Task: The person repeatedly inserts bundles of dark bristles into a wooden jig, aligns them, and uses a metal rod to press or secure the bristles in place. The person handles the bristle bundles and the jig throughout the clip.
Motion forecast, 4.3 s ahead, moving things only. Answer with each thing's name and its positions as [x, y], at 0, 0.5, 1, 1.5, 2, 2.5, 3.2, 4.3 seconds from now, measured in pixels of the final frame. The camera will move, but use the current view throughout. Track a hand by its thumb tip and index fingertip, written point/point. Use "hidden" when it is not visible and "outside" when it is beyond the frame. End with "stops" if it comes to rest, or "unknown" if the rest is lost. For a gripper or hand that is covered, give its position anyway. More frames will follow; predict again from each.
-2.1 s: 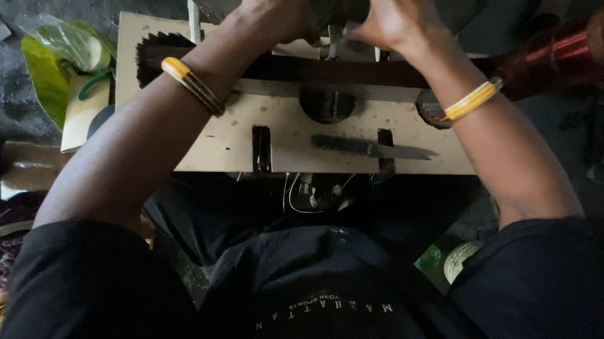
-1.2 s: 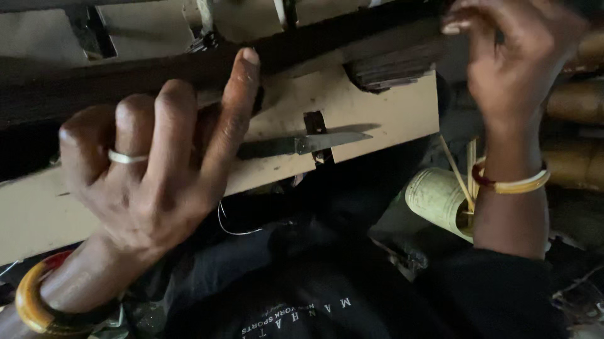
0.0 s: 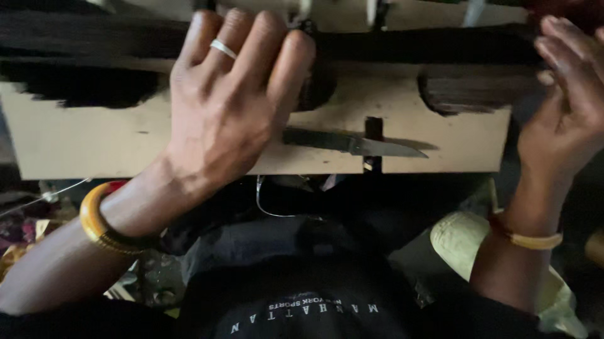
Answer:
knife with dark wrapped handle: [353, 144] [353, 144] [353, 144] [353, 144] [339, 142] [472, 130] [414, 108] [358, 136]
thin pointed metal strip: [274, 68] [280, 76] [283, 60] [281, 44] [264, 69] [268, 78] [270, 76] [268, 68]
left hand: [279, 59]/[282, 49] [295, 64]/[288, 72] [304, 49]/[313, 28] [291, 44]/[314, 3] [282, 63]/[285, 28] [279, 68]/[283, 44] [276, 66]/[282, 48] [283, 54]/outside
right hand: [562, 62]/[543, 37] [560, 66]/[537, 41] [557, 61]/[536, 37] [550, 66]/[537, 39] [346, 160]/[343, 133] [485, 141]/[522, 119] [415, 114]/[429, 93] [347, 154]/[338, 124]

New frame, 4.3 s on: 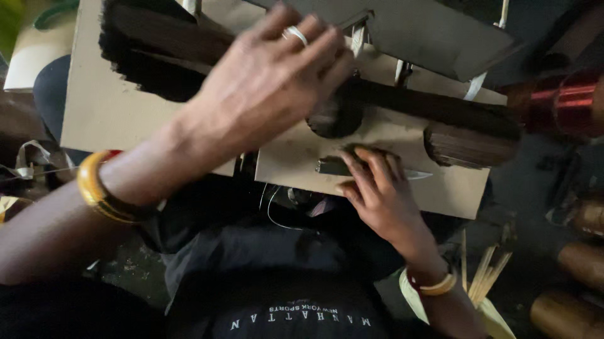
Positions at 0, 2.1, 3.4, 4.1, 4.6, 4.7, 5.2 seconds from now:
knife with dark wrapped handle: [370, 169] [331, 164] stops
thin pointed metal strip: hidden [433, 3] [312, 107] [323, 97] [318, 133] [319, 112] [316, 101]
left hand: [326, 90]/[339, 42] [349, 13]/outside [52, 7]/[40, 9] outside [53, 8]/outside [63, 16]/[20, 3] outside
right hand: [352, 184]/[350, 156] [427, 64]/[482, 5] [350, 147]/[358, 139] [353, 114]/[365, 109] [336, 134]/[342, 120] [338, 129]/[348, 118] [341, 118]/[351, 105]

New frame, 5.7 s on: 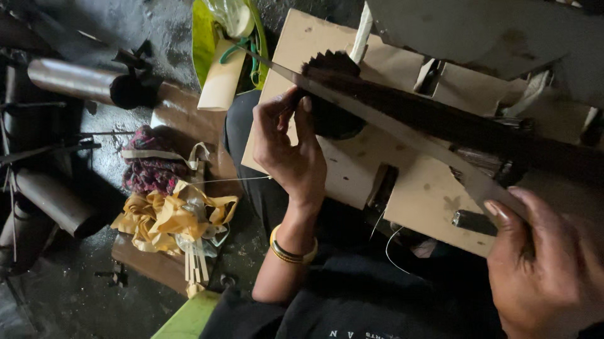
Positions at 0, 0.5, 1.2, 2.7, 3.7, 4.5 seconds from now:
thin pointed metal strip: [462, 169] [468, 162] [468, 161] [506, 155] [501, 155] [474, 147]
left hand: [302, 100]/[292, 97] [300, 103]/[289, 101] [299, 106]/[289, 100] [297, 93]/[251, 66] [307, 117]/[290, 104] [494, 162]/[517, 143]
right hand: [503, 214]/[522, 201] [516, 212]/[530, 205] [515, 207]/[525, 199] [541, 182]/[569, 158] [589, 173]/outside outside

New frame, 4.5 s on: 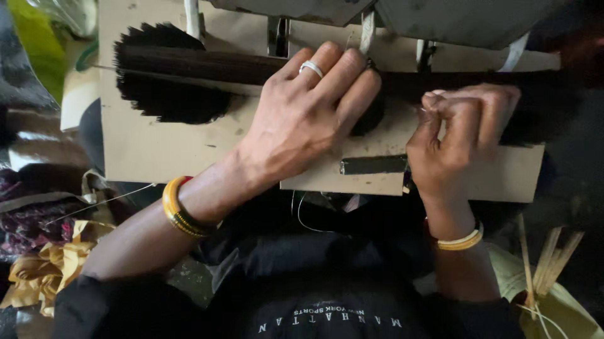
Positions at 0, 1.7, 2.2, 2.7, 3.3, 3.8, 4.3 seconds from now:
thin pointed metal strip: hidden outside outside [409, 13] [335, 130] [340, 136] [334, 127]

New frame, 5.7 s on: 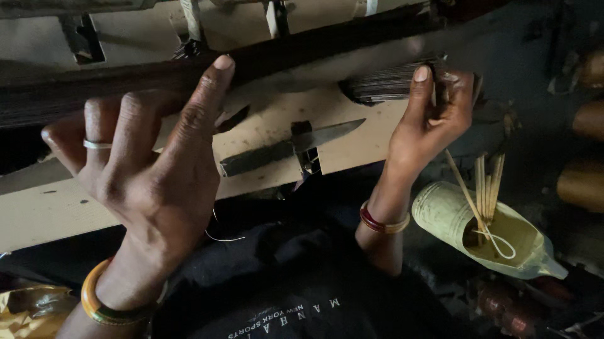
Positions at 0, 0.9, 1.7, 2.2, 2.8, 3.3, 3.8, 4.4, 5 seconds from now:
knife with dark wrapped handle: [293, 146] [293, 146] [293, 146] [293, 146] [279, 145] [404, 121] [354, 113] [363, 98] [317, 151]
thin pointed metal strip: [236, 102] [225, 94] [222, 109] [203, 92] [204, 88] [218, 119] [208, 123] [210, 121] [215, 118]
left hand: [183, 120]/[213, 76] [182, 101]/[225, 65] [168, 111]/[161, 102] [181, 102]/[169, 79] [191, 92]/[161, 58] [175, 90]/[169, 79] [169, 93]/[155, 84] [176, 100]/[160, 83] [185, 106]/[173, 82]
right hand: [424, 68]/[424, 82] [466, 74]/[497, 59] [468, 57]/[462, 50] [454, 47]/[452, 41] [297, 157]/[283, 130] [438, 117]/[448, 94] [359, 110]/[377, 80] [354, 96]/[364, 63] [322, 158]/[325, 137]

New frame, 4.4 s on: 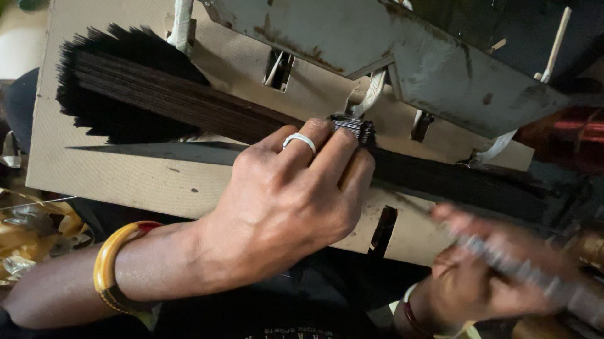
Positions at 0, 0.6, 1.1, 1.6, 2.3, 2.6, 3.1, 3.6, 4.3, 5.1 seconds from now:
knife with dark wrapped handle: [483, 250] [419, 267] [419, 281] [428, 277] [416, 266] [413, 269] [427, 319] [375, 221] stops
thin pointed metal strip: [311, 168] [312, 165] [311, 163] [319, 161] [324, 152] [322, 149] hidden hidden hidden hidden
left hand: [339, 176]/[340, 161] [332, 175]/[340, 156] [328, 172]/[331, 158] [322, 168]/[332, 148] [319, 146]/[335, 130] [320, 141]/[326, 133] [331, 151]/[343, 122] [331, 124]/[343, 75] [311, 150]/[363, 90] [351, 55]/outside
right hand: [464, 233]/[497, 221] [415, 270]/[437, 264] [410, 272]/[434, 269] [426, 275]/[439, 263] [410, 263]/[428, 258] [405, 251]/[421, 257] outside/[421, 308] [374, 223]/[385, 203] [414, 171]/[388, 166] [399, 53]/outside

